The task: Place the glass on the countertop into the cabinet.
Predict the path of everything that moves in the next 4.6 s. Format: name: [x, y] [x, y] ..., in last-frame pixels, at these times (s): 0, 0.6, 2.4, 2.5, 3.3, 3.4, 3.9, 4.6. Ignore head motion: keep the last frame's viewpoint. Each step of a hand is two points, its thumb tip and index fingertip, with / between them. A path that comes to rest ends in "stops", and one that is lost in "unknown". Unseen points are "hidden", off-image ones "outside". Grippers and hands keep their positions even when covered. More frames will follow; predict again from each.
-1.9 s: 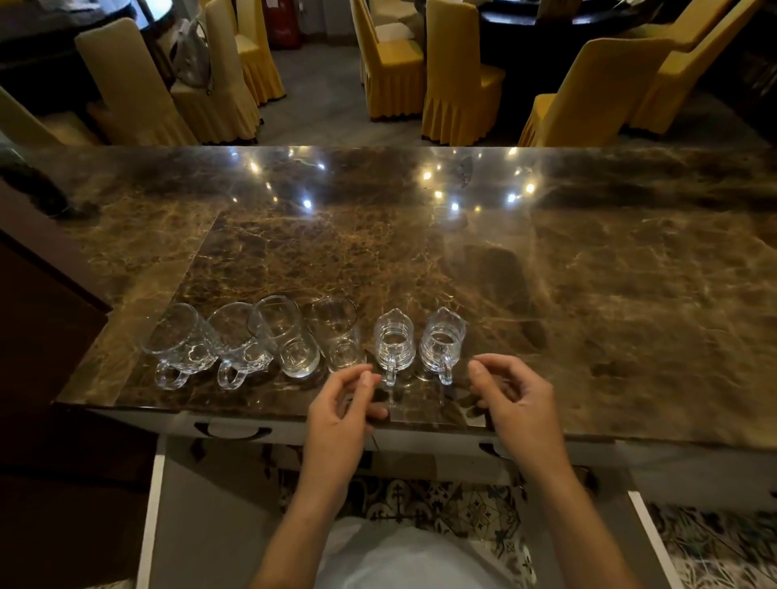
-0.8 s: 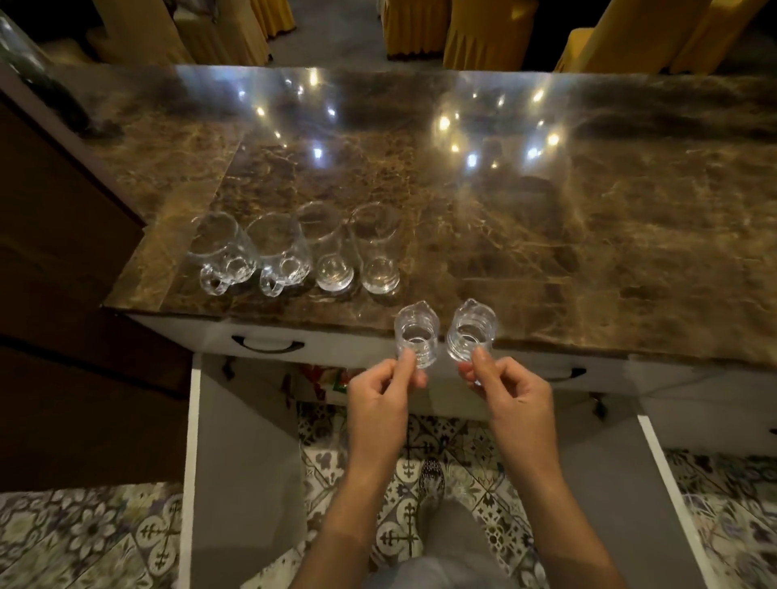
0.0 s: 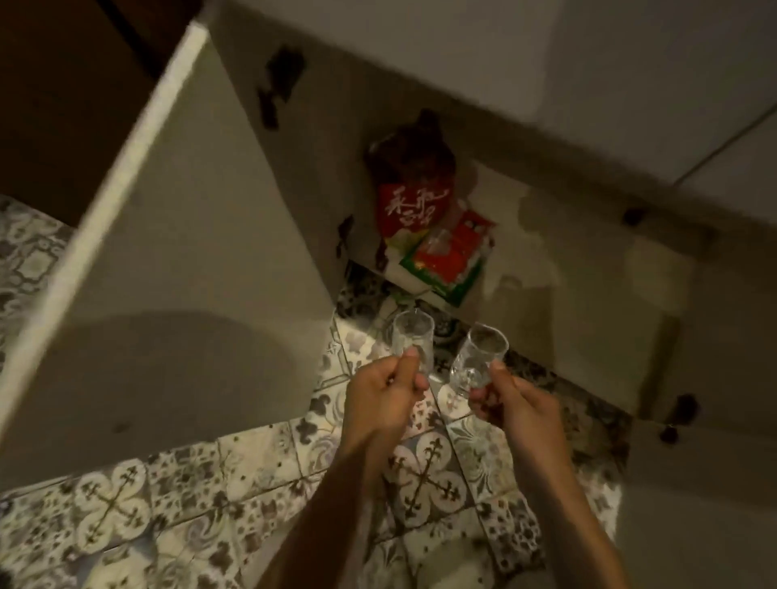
small glass pitcher: [413, 340] [520, 322] [634, 342] [636, 342] [631, 344] [631, 344] [631, 344] hidden
small glass pitcher: [478, 358] [569, 334] [665, 359] [665, 358] [653, 356] [653, 356] [653, 356] hidden
left hand: [414, 343]/[426, 389] [520, 322]/[519, 338] [638, 356]/[635, 360] [645, 358]/[638, 362] [586, 341]/[576, 329] [566, 330]/[557, 314] [512, 262]/[495, 259] unknown
right hand: [493, 360]/[473, 397] [574, 332]/[563, 349] [662, 371]/[647, 367] [658, 369]/[644, 367] [595, 347]/[605, 351] [586, 338]/[598, 340] [535, 296]/[552, 291] unknown

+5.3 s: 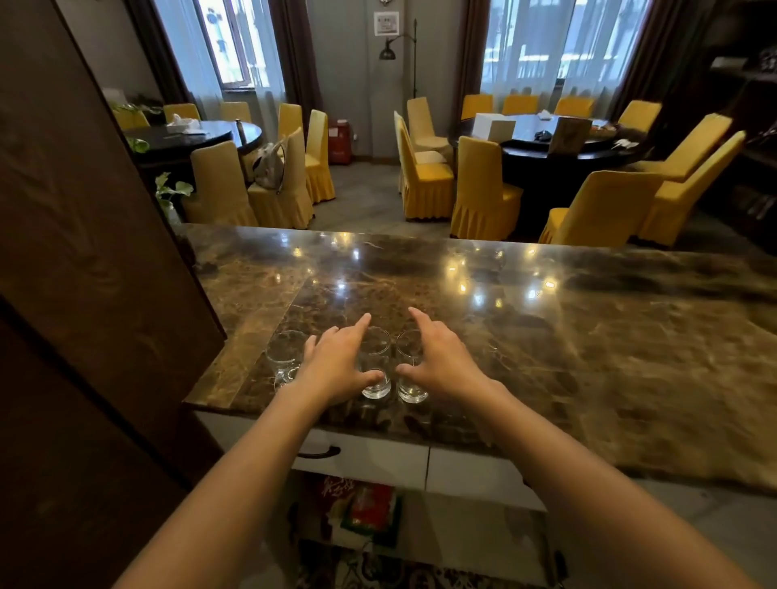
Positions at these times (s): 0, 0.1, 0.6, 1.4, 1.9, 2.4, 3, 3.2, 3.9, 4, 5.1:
tall drinking glass: [375, 363] [375, 363] [382, 359] [347, 409] [296, 546] outside [380, 575] [395, 563] [456, 519] [461, 515] [486, 519]
tall drinking glass: [412, 367] [412, 367] [424, 360] [483, 410] [371, 556] [382, 572] [419, 575] [427, 570] [494, 532] [498, 531] [505, 523]
left hand: [385, 373]/[367, 310] [387, 368]/[369, 310] [400, 357]/[378, 315] [303, 368]/[348, 356] [249, 504]/[300, 492] [309, 559]/[334, 547] [369, 559]/[376, 546] [384, 548]/[394, 533] [464, 508]/[454, 495] [471, 509]/[459, 494] [494, 524]/[486, 510]
right hand: [396, 367]/[412, 305] [398, 365]/[414, 307] [401, 372]/[424, 341] [474, 380]/[483, 360] [377, 506]/[369, 504] [384, 535]/[367, 538] [421, 565]/[408, 574] [432, 548]/[416, 551] [485, 516]/[484, 500] [486, 516]/[493, 507] [500, 530]/[507, 507]

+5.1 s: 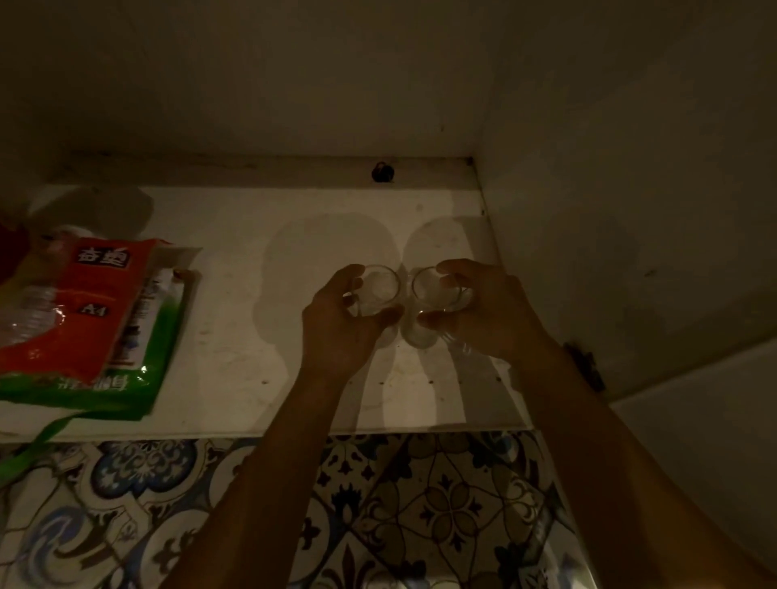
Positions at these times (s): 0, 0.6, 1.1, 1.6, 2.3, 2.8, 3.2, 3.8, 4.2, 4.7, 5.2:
left hand: [402, 310]/[376, 274] [404, 312]/[375, 273] [407, 312]/[375, 275] [405, 319]/[352, 259] [223, 419]/[172, 346] unknown
right hand: [418, 323]/[436, 271] [417, 319]/[434, 264] [415, 318]/[431, 265] [401, 319]/[436, 247] [212, 436]/[289, 318] unknown

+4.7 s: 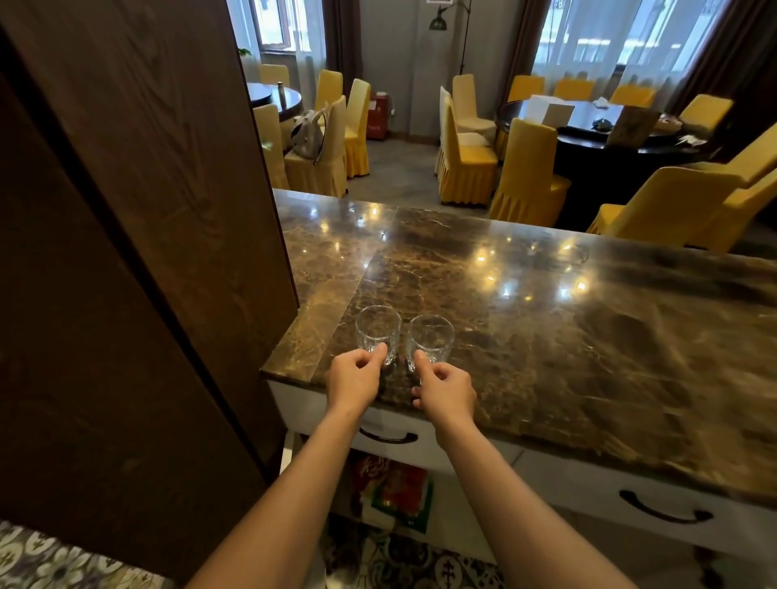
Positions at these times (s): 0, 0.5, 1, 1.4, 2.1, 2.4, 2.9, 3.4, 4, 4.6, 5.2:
glass mug with handle: [378, 334] [378, 363] [392, 484] [428, 551] [465, 528] [467, 512] [475, 500] stops
glass mug with handle: [429, 342] [439, 371] [447, 485] [474, 551] [493, 535] [495, 522] [499, 505] stops
left hand: [383, 343]/[384, 374] [380, 380]/[391, 392] [400, 518]/[412, 524] [429, 571]/[444, 584] [466, 542]/[468, 544] [471, 520]/[469, 528] [477, 509]/[471, 508] [478, 509]/[482, 517] [480, 509]/[482, 518] [482, 509]/[478, 529] [486, 531]/[477, 504]
right hand: [421, 350]/[414, 380] [453, 376]/[441, 415] [472, 503]/[459, 539] [494, 560]/outside [498, 551]/[500, 564] [498, 531]/[499, 547] [502, 514]/[495, 521] [502, 513]/[493, 518] [502, 515]/[496, 518] [504, 515]/[495, 524] [490, 536]/[499, 512]

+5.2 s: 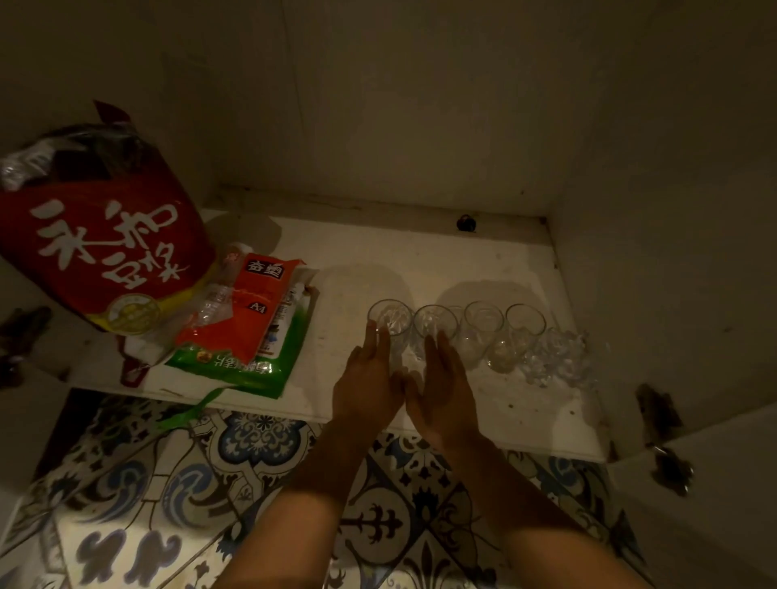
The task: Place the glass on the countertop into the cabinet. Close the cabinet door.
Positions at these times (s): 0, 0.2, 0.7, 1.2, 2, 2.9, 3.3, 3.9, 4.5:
white cabinet door: [24, 437] [24, 437] [24, 437] [24, 437] [24, 437] [24, 437] outside outside outside
left hand: [402, 370]/[384, 322] [400, 375]/[382, 324] [400, 389]/[376, 325] [344, 260]/[311, 142] unknown
right hand: [407, 370]/[432, 333] [407, 374]/[432, 333] [404, 398]/[422, 336] [428, 254]/[509, 157] unknown

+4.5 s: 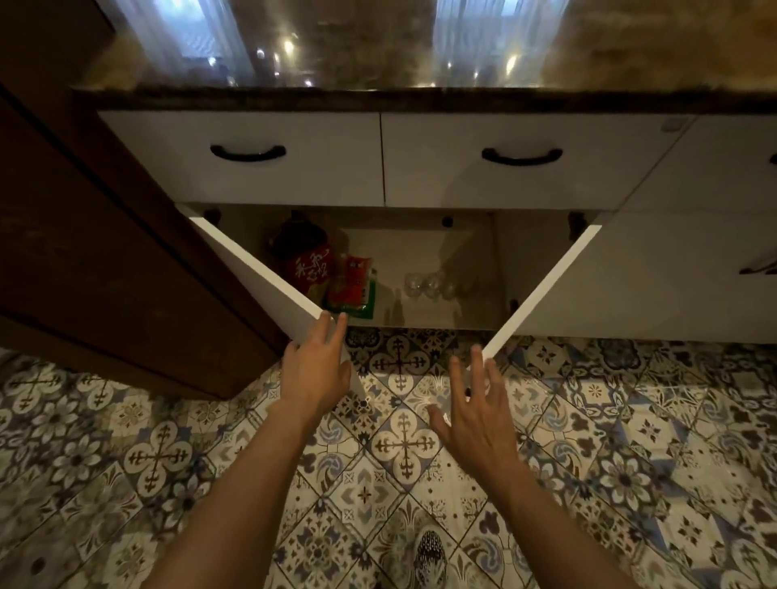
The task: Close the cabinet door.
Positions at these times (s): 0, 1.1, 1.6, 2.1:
white cabinet door: [267, 291] [301, 234] [300, 217] [292, 184]
white cabinet door: [534, 304] [481, 265] [481, 244] [482, 180]
left hand: [351, 359]/[341, 310] [376, 231]/[361, 238] [387, 220]/[376, 223] [395, 159]/[372, 151]
right hand: [431, 402]/[459, 361] [400, 235]/[424, 240] [427, 214]/[421, 235] [418, 141]/[402, 155]

